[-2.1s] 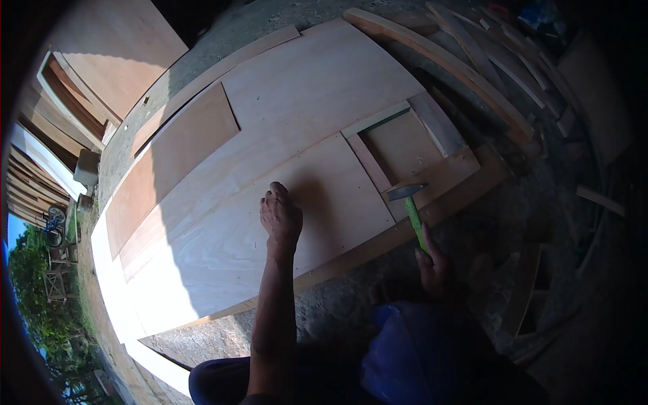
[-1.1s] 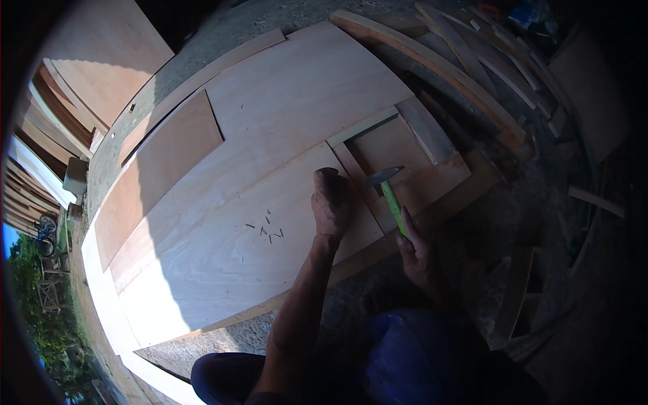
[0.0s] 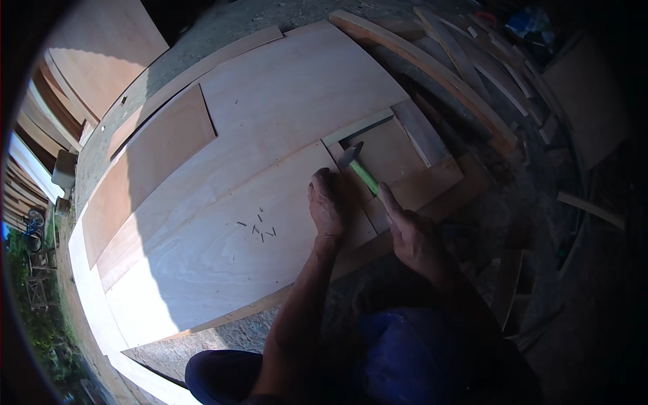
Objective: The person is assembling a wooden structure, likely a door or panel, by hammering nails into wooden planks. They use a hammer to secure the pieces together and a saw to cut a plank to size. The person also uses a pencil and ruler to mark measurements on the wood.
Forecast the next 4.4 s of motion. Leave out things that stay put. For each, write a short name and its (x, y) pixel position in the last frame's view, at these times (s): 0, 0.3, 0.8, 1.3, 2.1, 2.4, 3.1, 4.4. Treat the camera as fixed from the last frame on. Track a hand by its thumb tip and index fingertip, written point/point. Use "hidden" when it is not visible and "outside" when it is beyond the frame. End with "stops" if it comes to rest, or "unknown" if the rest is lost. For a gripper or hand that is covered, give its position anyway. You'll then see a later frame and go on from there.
hammer with green handle: (362, 174) (369, 154) (362, 180) (377, 175) (252, 199) stops
left hand: (342, 185)/(332, 171) (340, 187)/(328, 171) (337, 186)/(327, 170) (321, 193)/(314, 173) (227, 165)/(226, 156) (268, 127)/(268, 120) (313, 138)/(307, 117) (325, 156)/(332, 136)
right hand: (394, 223)/(388, 185) (396, 211)/(384, 170) (398, 225)/(384, 190) (389, 219)/(389, 184) (283, 229)/(278, 197) (352, 197)/(352, 167) (399, 217)/(407, 198) (518, 356)/(524, 348)

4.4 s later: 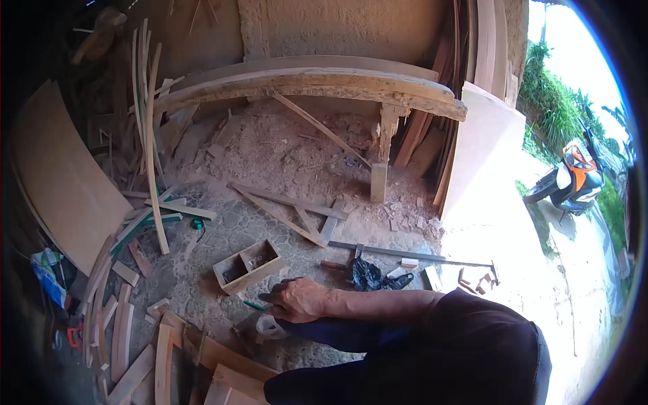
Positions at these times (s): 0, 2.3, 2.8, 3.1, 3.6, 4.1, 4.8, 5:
thin rectangular plywood piece: hidden outside hidden outside (181, 384) (204, 360) (126, 293) (116, 264)
right hand: (271, 309)/(266, 295) (243, 302)/(244, 300) (253, 403)/outside outside (197, 232)/(197, 235) (242, 196)/(232, 184) (100, 193)/(103, 190) (106, 173)/(109, 166)

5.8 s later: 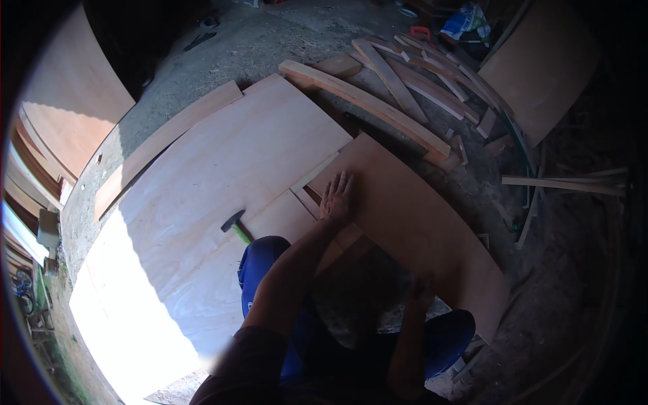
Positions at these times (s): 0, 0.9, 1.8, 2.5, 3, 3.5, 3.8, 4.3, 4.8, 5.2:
thin rectangular plywood piece: (420, 228) (421, 229) (434, 217) (428, 214) (417, 218) (408, 213) (404, 211) (417, 226) (516, 208) (441, 218)
green pencil: hidden hidden hidden (389, 259) (451, 190) hidden hidden hidden hidden hidden
left hand: (356, 199)/(350, 174) (346, 189)/(335, 170) (344, 182)/(347, 170) (339, 199)/(345, 183) (336, 225)/(336, 201) (340, 218)/(332, 197) (337, 218)/(329, 197) (327, 209)/(312, 190) (321, 211)/(309, 193) (318, 208)/(303, 190)
right hand: (425, 278)/(428, 270) (427, 286)/(429, 278) (431, 268)/(436, 262) (407, 278)/(398, 269) (434, 206)/(447, 188) (438, 195)/(446, 192) (450, 202)/(456, 205) (458, 218)/(458, 219) (497, 220)/(493, 225) (480, 210)/(478, 216)

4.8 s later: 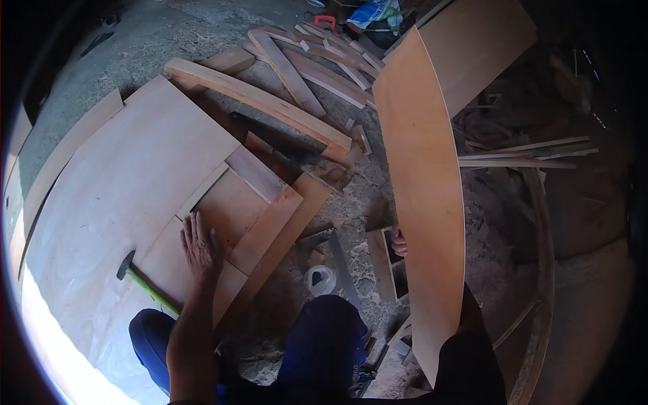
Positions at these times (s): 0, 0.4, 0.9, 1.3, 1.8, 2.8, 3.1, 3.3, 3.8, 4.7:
thin rectangular plywood piece: (427, 192) (345, 214) (299, 234) (293, 242) (288, 243) (288, 245) (287, 244) (288, 244) (286, 244) (299, 241)
green pencil: hidden hidden hidden hidden hidden hidden hidden hidden (314, 220) (280, 296)
left hand: (210, 232)/(195, 213) (206, 230)/(186, 212) (236, 221)/(215, 198) (237, 220)/(217, 197) (236, 213)/(210, 192) unknown
right hand: (407, 207)/(403, 211) (387, 201)/(385, 206) (342, 210)/(347, 210) (337, 218)/(340, 217) (332, 220)/(337, 226) (331, 222)/(333, 224) (331, 224)/(333, 224) (331, 223)/(333, 220) (313, 232)/(313, 219) (256, 287)/(254, 280)

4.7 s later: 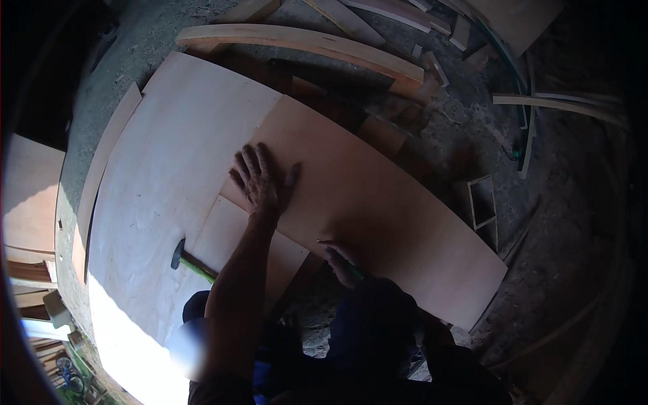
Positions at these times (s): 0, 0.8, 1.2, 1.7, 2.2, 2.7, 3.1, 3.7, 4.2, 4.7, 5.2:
thin rectangular plywood piece: (373, 202) (367, 204) (364, 205) (364, 205) (370, 207) (354, 201) (354, 207) (446, 132) (288, 128) (301, 142) (295, 143)
green pencil: (349, 266) (342, 265) (343, 265) (340, 265) hidden hidden hidden (482, 221) (445, 228) (396, 178) (423, 178)
metal try square: hidden hidden hidden hidden hidden hidden hidden hidden (424, 212) (383, 188) (406, 197)
right hand: (323, 257)/(321, 248) (323, 259)/(323, 252) (324, 259)/(323, 252) (322, 261)/(322, 256) (316, 253)/(315, 248) (328, 253)/(326, 248) (377, 285)/(372, 277) (473, 204)/(458, 202) (437, 224)/(429, 220) (392, 184)/(406, 176) (411, 182)/(440, 169)

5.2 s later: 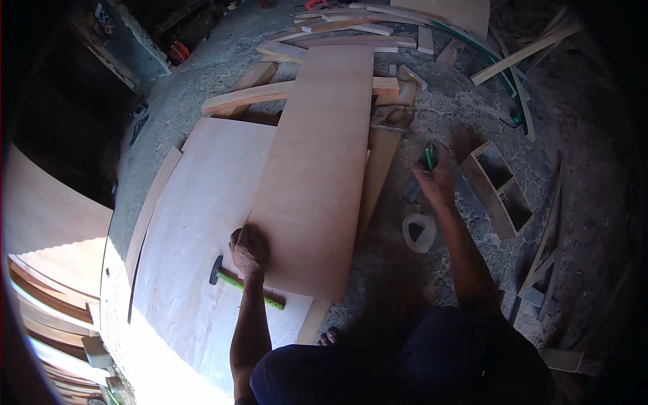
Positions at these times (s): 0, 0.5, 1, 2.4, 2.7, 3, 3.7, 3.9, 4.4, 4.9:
thin rectangular plywood piece: (316, 167) (325, 165) (323, 159) (327, 160) (324, 156) (322, 155) (331, 160) (323, 162) (319, 162) (315, 165)
green pencil: (429, 159) (449, 210) (382, 218) (396, 174) (297, 171) (282, 178) (401, 193) (383, 196) (439, 232) (482, 264)
metal try square: (421, 182) (384, 138) (337, 215) (331, 213) (323, 209) (318, 209) (339, 208) (333, 206) (472, 216) hidden
left hand: (259, 231)/(253, 223) (290, 220)/(264, 206) (291, 209)/(252, 211) (310, 208)/(264, 200) (314, 209)/(269, 201) (314, 209)/(268, 202) (314, 205)/(269, 199) (300, 206)/(261, 201) (272, 220)/(245, 213) (276, 249)/(254, 238)
right hand: (419, 165)/(442, 147) (422, 204)/(426, 180) (373, 229)/(376, 216) (395, 170)/(379, 171) (286, 181)/(285, 179) (273, 187)/(271, 185) (395, 198)/(400, 197) (379, 204)/(379, 207) (490, 257)/(486, 256) (441, 227)/(442, 213)

